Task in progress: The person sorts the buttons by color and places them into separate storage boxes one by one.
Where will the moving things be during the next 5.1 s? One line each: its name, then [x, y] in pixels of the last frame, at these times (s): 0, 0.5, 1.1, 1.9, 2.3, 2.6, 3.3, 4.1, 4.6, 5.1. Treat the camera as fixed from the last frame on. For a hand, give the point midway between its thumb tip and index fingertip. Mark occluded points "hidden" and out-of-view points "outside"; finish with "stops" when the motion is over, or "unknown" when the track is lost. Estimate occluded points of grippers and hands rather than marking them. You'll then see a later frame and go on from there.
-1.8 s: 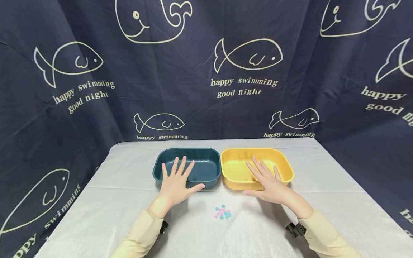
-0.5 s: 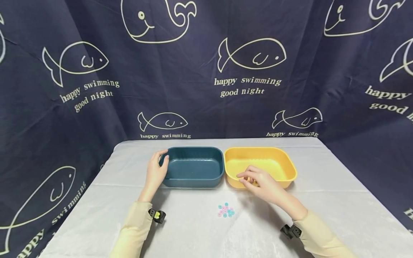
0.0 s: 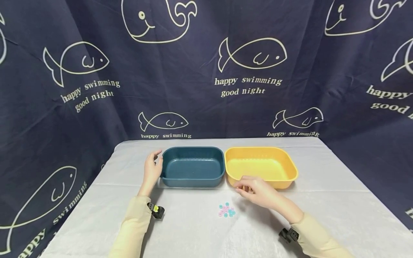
small pink button: [232, 209] [232, 209] [232, 209] [232, 209] [231, 209] [232, 209] [233, 210] [234, 208] [233, 202] [231, 196]
right hand: [239, 190] [236, 199] [237, 206] [237, 210] [236, 211] [236, 211] [238, 211] [239, 208] [239, 202] [237, 199]

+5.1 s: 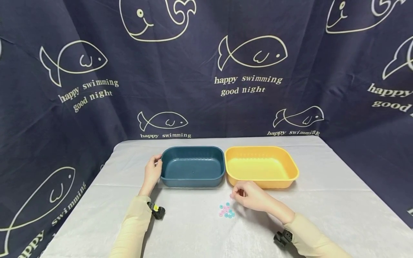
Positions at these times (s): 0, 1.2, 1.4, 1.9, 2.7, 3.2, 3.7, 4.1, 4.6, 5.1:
small pink button: [232, 196] [222, 178] [220, 175] [218, 169] [213, 166] [209, 165] [205, 163] [203, 161] stops
right hand: [237, 199] [228, 178] [226, 175] [223, 170] [218, 166] [215, 165] [210, 164] [209, 161] stops

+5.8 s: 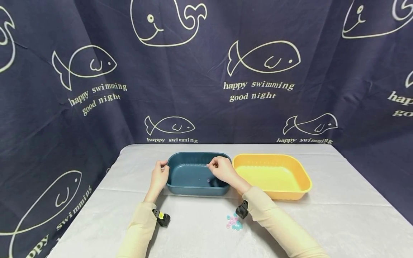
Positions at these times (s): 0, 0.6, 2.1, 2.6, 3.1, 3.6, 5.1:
small pink button: [208, 166] [210, 181] stops
right hand: [213, 168] [213, 169] [226, 178] [229, 181] [232, 184] [234, 187] [239, 206]

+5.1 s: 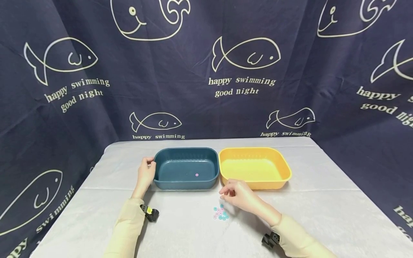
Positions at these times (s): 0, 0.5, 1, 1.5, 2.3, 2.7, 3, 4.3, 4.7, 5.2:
small pink button: [223, 210] [223, 210] [223, 210] [223, 210] [222, 210] [221, 211] [221, 210] [221, 201] [221, 197] [217, 190]
right hand: [225, 197] [225, 201] [226, 204] [228, 209] [226, 211] [225, 210] [225, 211] [226, 204] [225, 199] [221, 192]

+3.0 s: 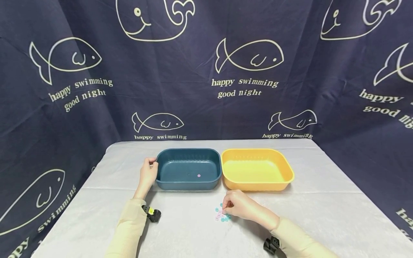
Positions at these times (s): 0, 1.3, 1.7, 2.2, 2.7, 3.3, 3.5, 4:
small pink button: [224, 211] [224, 202] [224, 198] [220, 191] [214, 186] [211, 180] [210, 178] [207, 174]
right hand: [228, 212] [228, 205] [228, 200] [224, 193] [219, 187] [216, 181] [215, 179] [212, 175]

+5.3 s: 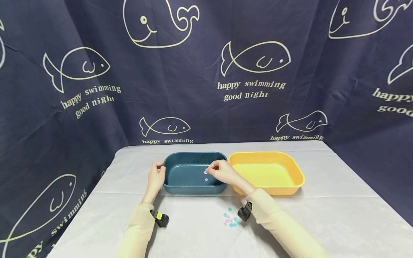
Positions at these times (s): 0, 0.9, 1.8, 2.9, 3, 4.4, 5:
small pink button: [206, 172] [203, 173] [200, 173] [201, 182] stops
right hand: [211, 172] [209, 173] [207, 173] [208, 173] [208, 173] [216, 177] [221, 183]

